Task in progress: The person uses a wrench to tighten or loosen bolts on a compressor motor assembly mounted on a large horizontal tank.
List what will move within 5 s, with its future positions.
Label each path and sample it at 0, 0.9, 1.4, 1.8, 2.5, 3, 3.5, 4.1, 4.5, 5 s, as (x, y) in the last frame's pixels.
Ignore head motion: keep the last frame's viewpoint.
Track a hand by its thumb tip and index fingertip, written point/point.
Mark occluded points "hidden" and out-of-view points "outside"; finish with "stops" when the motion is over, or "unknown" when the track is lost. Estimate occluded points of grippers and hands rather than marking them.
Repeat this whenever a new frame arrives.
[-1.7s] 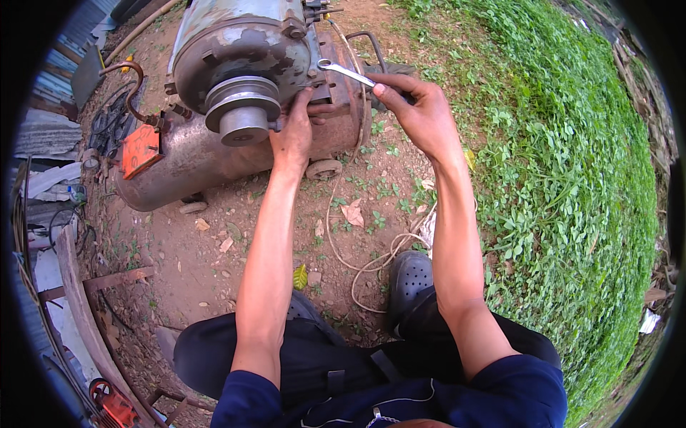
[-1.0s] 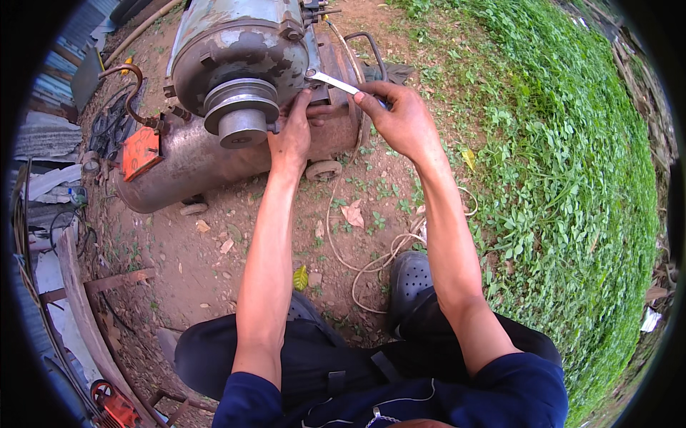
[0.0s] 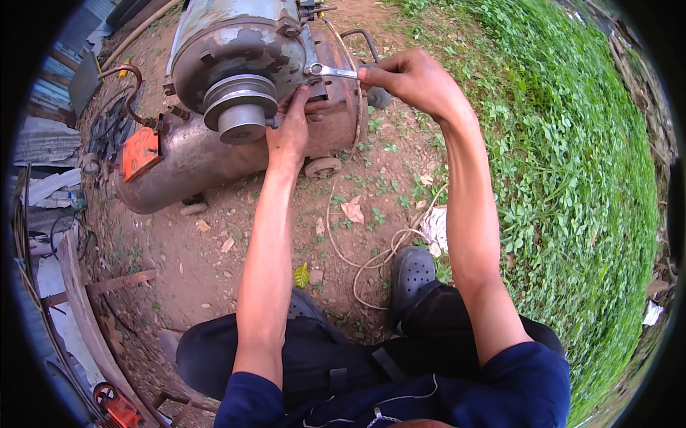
large silver combination wrench: (352, 74) (327, 102) (391, 56) (365, 45) (360, 73) (355, 72) (351, 81) (341, 98) (399, 80) (158, 169)
left hand: (305, 87)/(312, 83) (304, 89)/(309, 85) (306, 86)/(313, 84) (306, 86)/(313, 84) (305, 86)/(313, 83) (306, 86)/(313, 83) (307, 86)/(316, 86) (309, 86)/(318, 85) (325, 90)/(324, 89) (188, 191)/(183, 190)
right hand: (362, 76)/(372, 84) (325, 109)/(335, 115) (384, 51)/(369, 58) (370, 36)/(355, 43) (367, 63)/(350, 64) (368, 73)/(381, 70) (346, 84)/(372, 87) (348, 111)/(362, 122) (411, 95)/(423, 119) (162, 177)/(164, 171)

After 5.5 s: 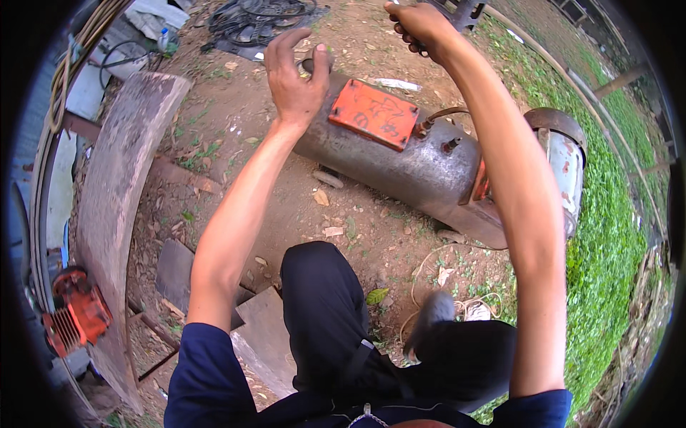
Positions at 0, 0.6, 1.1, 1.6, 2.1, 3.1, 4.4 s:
large silver combination wrench: (394, 6) (421, 47) (423, 63) (434, 60) hidden hidden (440, 36)
silver open-ended wrench: (398, 85) (398, 85) (431, 123) (454, 128) (475, 140) (436, 108) (458, 35)
silver combination wrench: hidden (442, 129) (442, 129) (442, 129) (442, 129) (442, 129) (451, 20)
left hand: (329, 48)/(316, 34) (417, 46)/(410, 46) (424, 71)/(417, 68) (437, 67)/(430, 62) (439, 65)/(432, 60) (434, 64)/(426, 58) (445, 42)/(438, 31)
right hand: (387, 12)/(393, 28) (416, 59)/(425, 65) (427, 126)/(430, 124) (453, 129)/(458, 131) (473, 147)/(478, 151) (437, 121)/(440, 122) (452, 12)/(462, 25)

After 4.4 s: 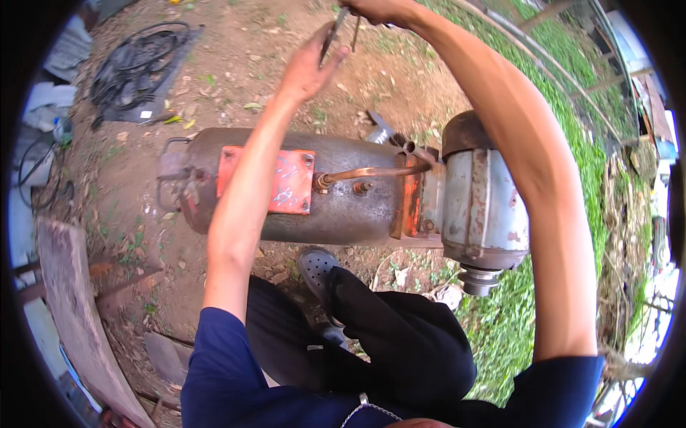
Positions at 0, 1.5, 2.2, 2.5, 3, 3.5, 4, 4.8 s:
large silver combination wrench: (330, 41) (553, 271) (439, 250) (422, 255) (434, 268) (444, 267) stops
silver open-ended wrench: (356, 30) hidden (464, 233) (471, 237) (474, 244) stops
silver combination wrench: (343, 13) (560, 215) (446, 250) (446, 252) (448, 245) (507, 240) (490, 233) (492, 226)
left hand: (340, 43)/(329, 28) (578, 263)/(579, 248) (438, 255)/(433, 259) (421, 266)/(418, 261) (435, 271)/(429, 271) (459, 263)/(451, 262) (464, 234)/(460, 225) (459, 225)/(458, 221)
right hand: outside/(360, 11) (581, 178)/(566, 167) (457, 234)/(453, 236) (463, 239)/(462, 234) (457, 250)/(452, 244) (508, 248)/(499, 237) (490, 236)/(483, 232) (492, 227)/(488, 218)

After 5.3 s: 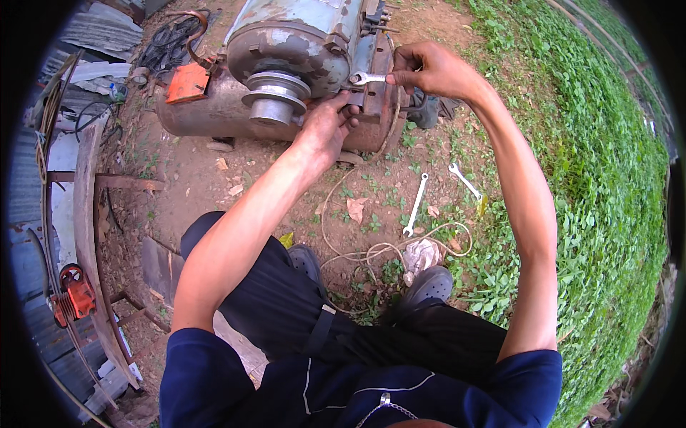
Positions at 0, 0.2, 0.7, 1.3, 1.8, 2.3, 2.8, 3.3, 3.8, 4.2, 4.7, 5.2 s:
silver combination wrench: (386, 78) (385, 79) (388, 83) (385, 97) (421, 89) (394, 76) (385, 78) (377, 105) (403, 79) (386, 75) stops
right hand: (386, 79)/(405, 79) (386, 80)/(406, 81) (387, 85)/(412, 85) (386, 103)/(407, 118) (425, 101)/(435, 103) (398, 79)/(417, 74) (390, 81)/(410, 78) (379, 113)/(395, 126) (407, 86)/(425, 85) (388, 79)/(406, 74) (388, 79)/(408, 72) (386, 81)/(413, 81)

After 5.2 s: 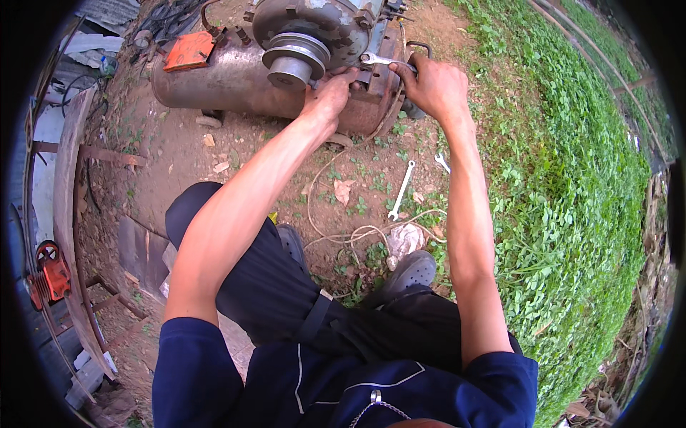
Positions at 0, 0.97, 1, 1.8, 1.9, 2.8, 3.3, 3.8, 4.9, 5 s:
silver combination wrench: (391, 63) (415, 55) (411, 53) (389, 58) (388, 58) (388, 75) (403, 54) (391, 51) (393, 65) (390, 67)
right hand: (392, 65)/(415, 69) (414, 58)/(438, 62) (410, 57)/(434, 60) (389, 60)/(409, 59) (387, 60)/(409, 60) (389, 80)/(409, 96) (402, 58)/(427, 57) (387, 53)/(422, 50) (386, 64)/(420, 77) (383, 67)/(417, 87)

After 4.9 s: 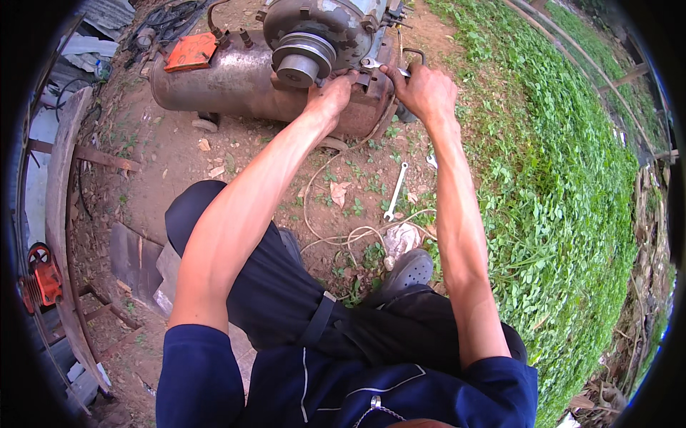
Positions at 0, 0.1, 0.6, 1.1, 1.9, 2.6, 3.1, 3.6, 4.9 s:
silver combination wrench: (388, 68) (385, 71) (396, 70) (388, 57) (376, 57) (417, 103) (405, 61) (386, 59) (387, 63)
right hand: (382, 68)/(413, 80) (379, 70)/(411, 89) (391, 74)/(417, 86) (386, 61)/(412, 57) (374, 60)/(402, 55) (404, 104)/(422, 122) (415, 68)/(416, 63) (390, 55)/(415, 59) (379, 69)/(409, 68)

